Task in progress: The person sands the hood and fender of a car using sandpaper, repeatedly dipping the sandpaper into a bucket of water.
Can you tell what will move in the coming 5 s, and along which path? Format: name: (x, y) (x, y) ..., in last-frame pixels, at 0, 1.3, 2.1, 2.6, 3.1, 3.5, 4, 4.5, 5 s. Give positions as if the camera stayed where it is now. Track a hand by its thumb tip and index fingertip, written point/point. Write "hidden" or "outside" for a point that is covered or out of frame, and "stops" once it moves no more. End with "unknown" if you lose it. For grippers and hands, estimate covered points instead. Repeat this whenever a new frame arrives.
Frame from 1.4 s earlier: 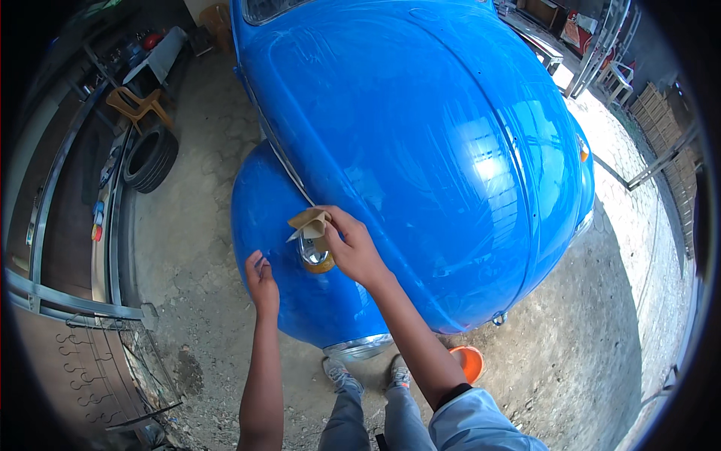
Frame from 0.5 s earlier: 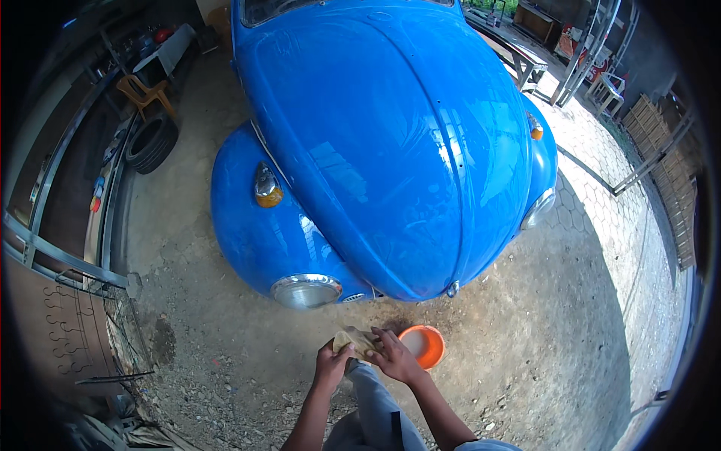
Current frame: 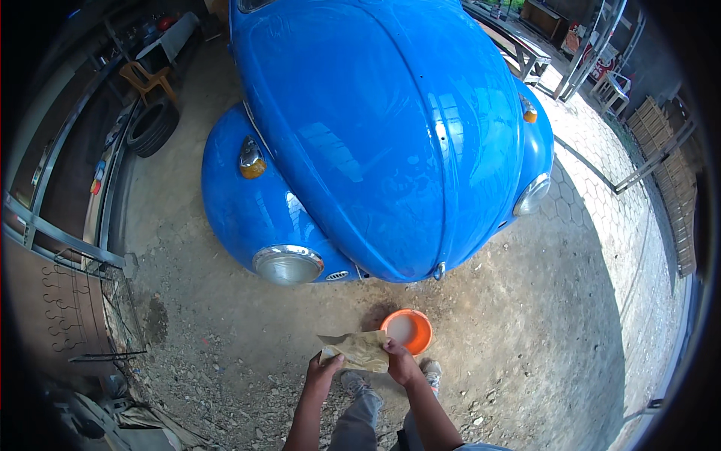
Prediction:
tan sandpaper sheet: (357, 350) (400, 327) (396, 335) (409, 348) (432, 328) (434, 314) (450, 220) (452, 40) (444, 43)
left hand: (340, 355)/(337, 348) (396, 341)/(391, 331) (395, 353)/(394, 341) (397, 352)/(398, 348) (412, 335)/(407, 331) (418, 312)/(413, 311) (403, 211)/(397, 204) (390, 82)/(376, 71) (389, 87)/(375, 75)
right hand: (387, 342)/(377, 341) (417, 336)/(417, 324) (408, 349)/(404, 345) (417, 347)/(412, 338) (450, 331)/(448, 326) (464, 310)/(456, 304) (466, 219)/(459, 214) (468, 36)/(456, 28) (457, 66)/(447, 39)

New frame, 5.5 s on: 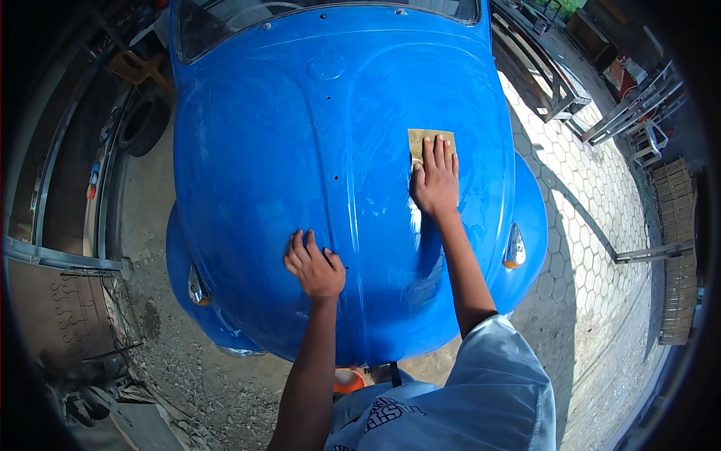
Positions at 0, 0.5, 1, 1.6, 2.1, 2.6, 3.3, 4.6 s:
tan sandpaper sheet: (430, 156) (392, 165) (394, 190) (390, 351) (338, 398) (347, 372) (346, 377) (394, 253)
left hand: (323, 251)/(308, 232) (324, 251)/(308, 232) (323, 249)/(308, 230) (323, 268)/(312, 255) (326, 399)/(338, 399) (342, 372)/(343, 371) (339, 378)/(337, 376) (310, 284)/(307, 272)
right hand: (418, 165)/(430, 139) (398, 206)/(394, 169) (385, 203)/(381, 178) (416, 347)/(393, 336) (338, 406)/(337, 392) (345, 374)/(340, 366) (345, 373)/(344, 370) (404, 238)/(390, 225)

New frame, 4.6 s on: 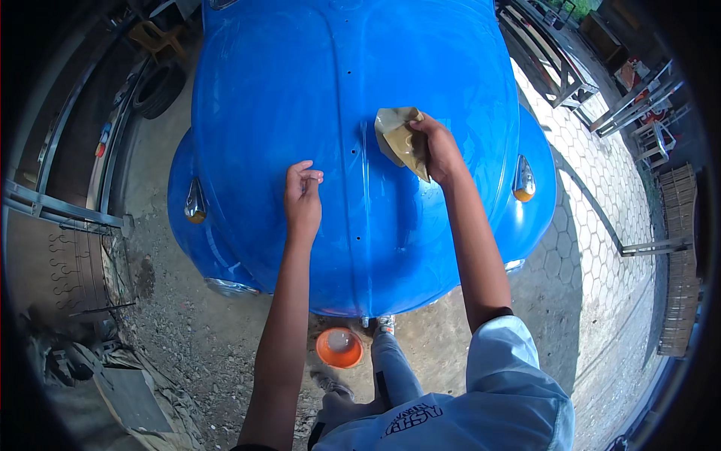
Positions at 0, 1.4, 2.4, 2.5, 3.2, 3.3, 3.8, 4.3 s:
tan sandpaper sheet: (402, 140) (400, 86) (399, 116) (418, 112) (387, 113) (389, 111) (468, 122) (479, 140)
left hand: (314, 173)/(312, 162) (326, 121)/(316, 107) stops
right hand: (412, 123)/(399, 115) (414, 116)/(412, 106) (393, 142)/(388, 110) (410, 137)/(407, 105) (420, 128)/(412, 96) (406, 115)/(403, 84) (454, 115)/(463, 93) (466, 128)/(478, 108)

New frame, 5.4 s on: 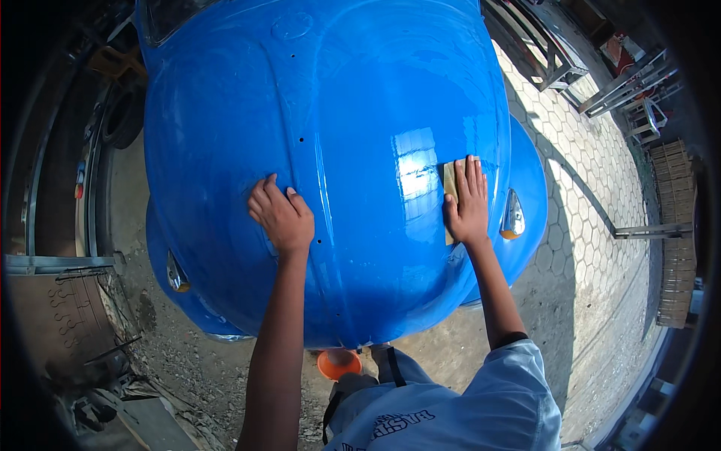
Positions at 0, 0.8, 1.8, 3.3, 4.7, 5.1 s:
tan sandpaper sheet: (457, 201) (407, 110) (466, 192) (356, 290) (420, 297) (419, 298)
left hand: (287, 190)/(273, 175) (295, 189)/(278, 160) (292, 181)/(275, 154) (308, 269)/(297, 245) unknown
right hand: (442, 189)/(454, 157) (395, 117)/(408, 88) (454, 185)/(460, 154) (342, 292)/(335, 267) (410, 322)/(413, 308) (406, 307)/(421, 284)

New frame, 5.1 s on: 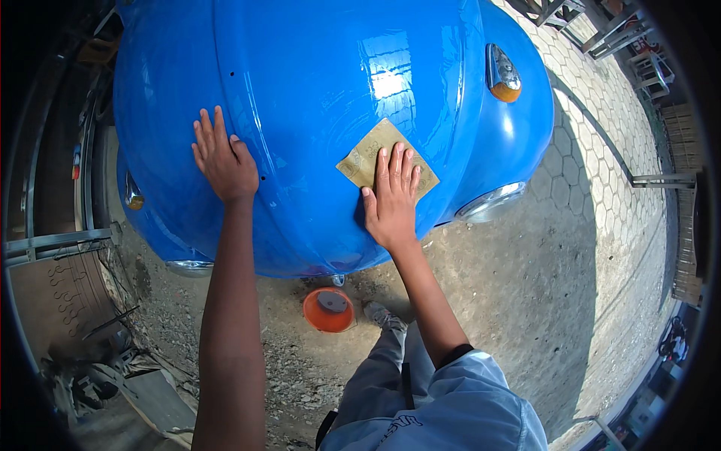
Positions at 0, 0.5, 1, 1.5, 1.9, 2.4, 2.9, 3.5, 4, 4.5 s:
tan sandpaper sheet: (386, 168) (439, 98) (454, 35) outside outside (449, 7) outside outside outside outside
left hand: (230, 135)/(217, 105) (236, 140)/(221, 107) (231, 145)/(216, 113) (309, 14)/outside outside stops
right hand: (370, 183)/(386, 144) (421, 111)/(442, 82) (450, 49)/(466, 29) outside outside (442, 1)/outside outside outside outside outside

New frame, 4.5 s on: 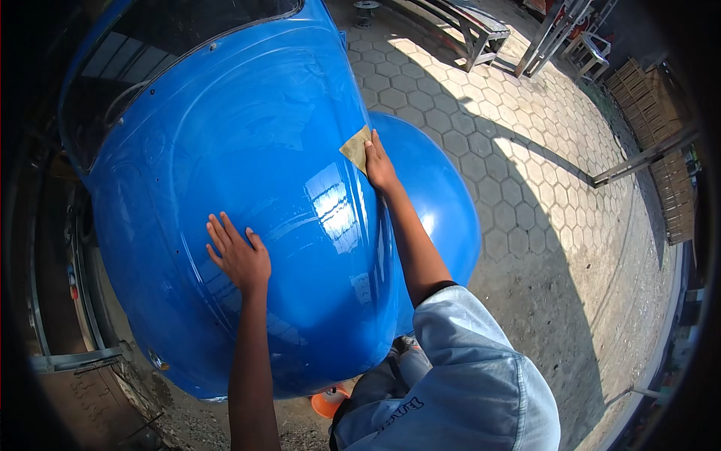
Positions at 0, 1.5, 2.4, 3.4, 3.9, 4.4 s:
tan sandpaper sheet: (360, 151) (357, 272) (415, 351) (360, 440) (355, 409) (334, 389)
right hand: (371, 148)/(377, 136) (358, 256)/(359, 227) (417, 343)/(408, 333) (371, 437)/(358, 428) (352, 404)/(348, 397) (341, 388)/(330, 380)

